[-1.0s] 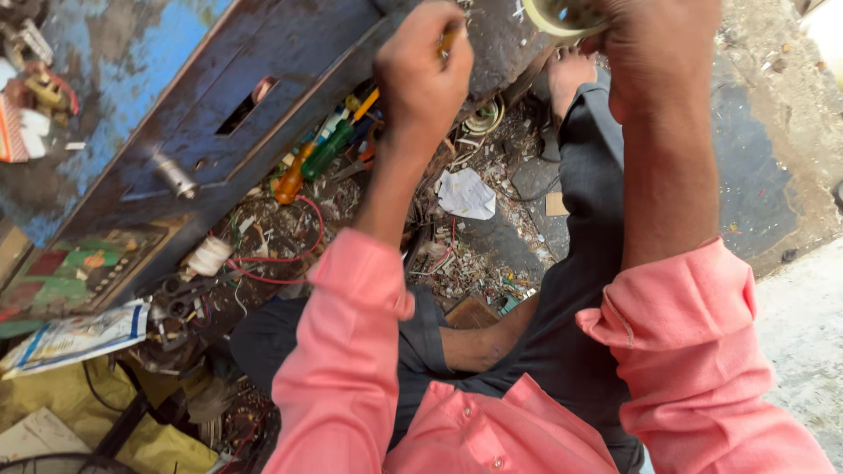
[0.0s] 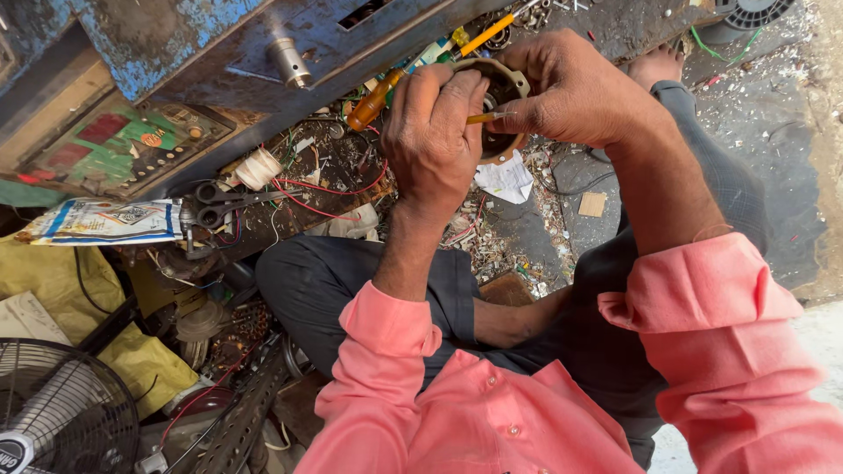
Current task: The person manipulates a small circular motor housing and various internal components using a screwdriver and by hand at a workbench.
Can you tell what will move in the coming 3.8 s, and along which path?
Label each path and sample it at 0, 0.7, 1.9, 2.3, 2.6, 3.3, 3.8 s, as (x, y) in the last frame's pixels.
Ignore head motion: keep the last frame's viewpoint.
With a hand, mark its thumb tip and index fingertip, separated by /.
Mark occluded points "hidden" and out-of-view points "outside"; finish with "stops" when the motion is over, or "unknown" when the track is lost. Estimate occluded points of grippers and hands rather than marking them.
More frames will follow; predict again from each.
round metal motor housing: (483, 111) (480, 116) (473, 112) (467, 111) (459, 115) (452, 114) (448, 114)
small thin yellow screwdriver: (479, 118) (486, 124) (474, 121) (474, 127) (427, 133) (454, 129) (441, 131)
left hand: (483, 85)/(471, 72) (471, 97)/(473, 72) (480, 97)/(466, 82) (474, 99)/(467, 84) (447, 99)/(440, 84) (465, 94)/(457, 81) (460, 92)/(448, 79)
right hand: (495, 126)/(487, 101) (492, 130)/(481, 102) (480, 137)/(466, 100) (475, 136)/(459, 104) (477, 137)/(461, 105) (471, 135)/(457, 104) (468, 136)/(451, 100)

